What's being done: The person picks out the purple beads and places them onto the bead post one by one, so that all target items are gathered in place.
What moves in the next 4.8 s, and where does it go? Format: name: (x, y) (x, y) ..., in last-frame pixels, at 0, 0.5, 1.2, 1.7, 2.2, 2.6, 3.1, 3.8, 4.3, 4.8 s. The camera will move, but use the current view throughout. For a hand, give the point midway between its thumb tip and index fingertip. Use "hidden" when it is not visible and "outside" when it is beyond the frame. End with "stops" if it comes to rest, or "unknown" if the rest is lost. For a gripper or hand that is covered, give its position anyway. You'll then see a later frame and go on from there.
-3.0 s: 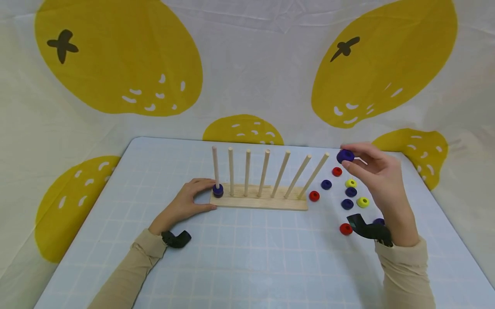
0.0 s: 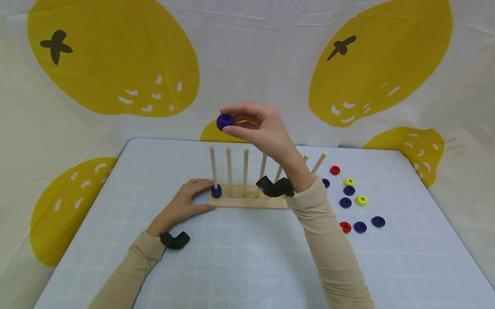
purple bead: (225, 122) (215, 138) (211, 147) (216, 185) stops
right hand: (222, 122) (212, 137) (209, 147) (210, 147) (210, 147) (210, 142) (216, 132) (242, 138) (276, 143) (318, 149)

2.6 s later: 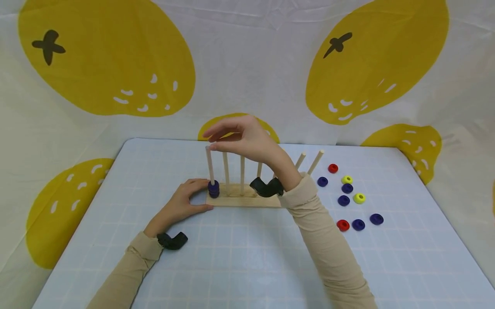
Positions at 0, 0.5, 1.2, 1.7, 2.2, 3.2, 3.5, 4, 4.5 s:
right hand: (206, 142) (212, 132) (238, 137) (272, 142) (315, 147) (338, 161) (330, 168) (324, 176) (323, 180)

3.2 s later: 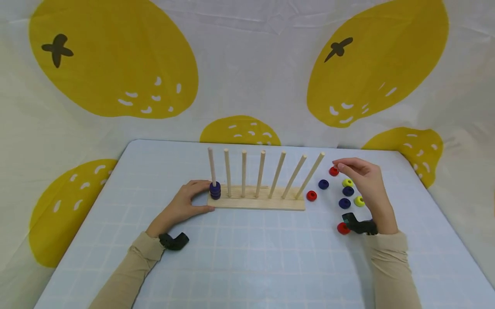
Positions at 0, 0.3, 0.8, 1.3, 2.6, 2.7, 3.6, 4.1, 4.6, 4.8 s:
right hand: (339, 163) (331, 170) (324, 179) (324, 182) (323, 185) (323, 185) (323, 185) (324, 182) (326, 179) (326, 176)

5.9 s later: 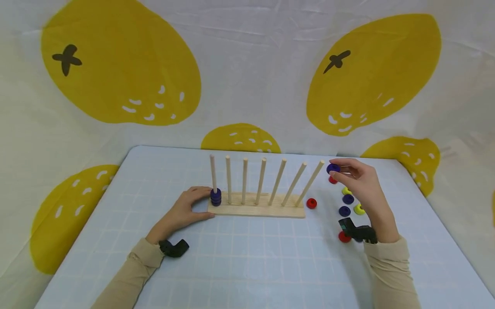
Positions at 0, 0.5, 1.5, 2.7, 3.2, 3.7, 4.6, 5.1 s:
purple bead: (333, 169) (337, 158) (324, 139) (291, 123) (267, 123) (243, 126) (215, 145) (212, 154)
right hand: (332, 167) (335, 156) (323, 136) (288, 121) (264, 122) (243, 124) (213, 144) (211, 152)

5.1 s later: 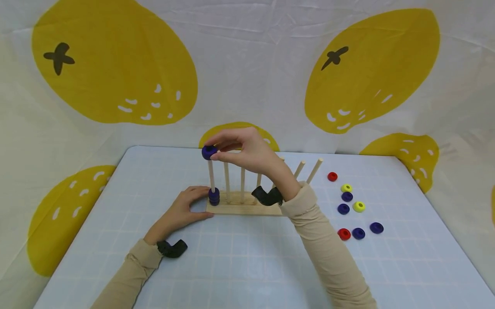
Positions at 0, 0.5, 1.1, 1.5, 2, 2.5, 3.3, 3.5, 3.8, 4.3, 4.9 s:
purple bead: (210, 153) (213, 188) stops
right hand: (208, 151) (208, 153) (208, 151) (211, 145) (221, 135) (242, 136) (290, 144) (303, 145) (325, 149) (356, 156) (362, 167)

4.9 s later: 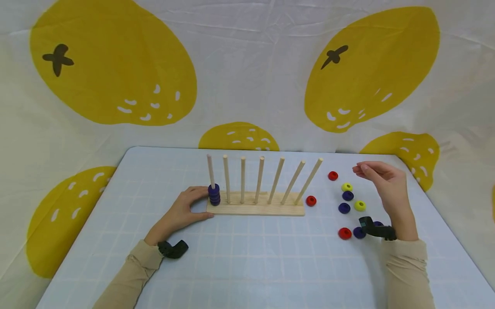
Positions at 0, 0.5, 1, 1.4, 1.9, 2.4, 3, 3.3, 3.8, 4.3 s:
purple bead: (348, 196) (348, 196) (347, 196) (347, 198) (347, 198) (347, 196) (347, 193) (347, 190) (346, 183) (346, 176)
right hand: (363, 166) (353, 184) (349, 194) (347, 199) (346, 199) (347, 197) (347, 193) (347, 189) (346, 183) (346, 175)

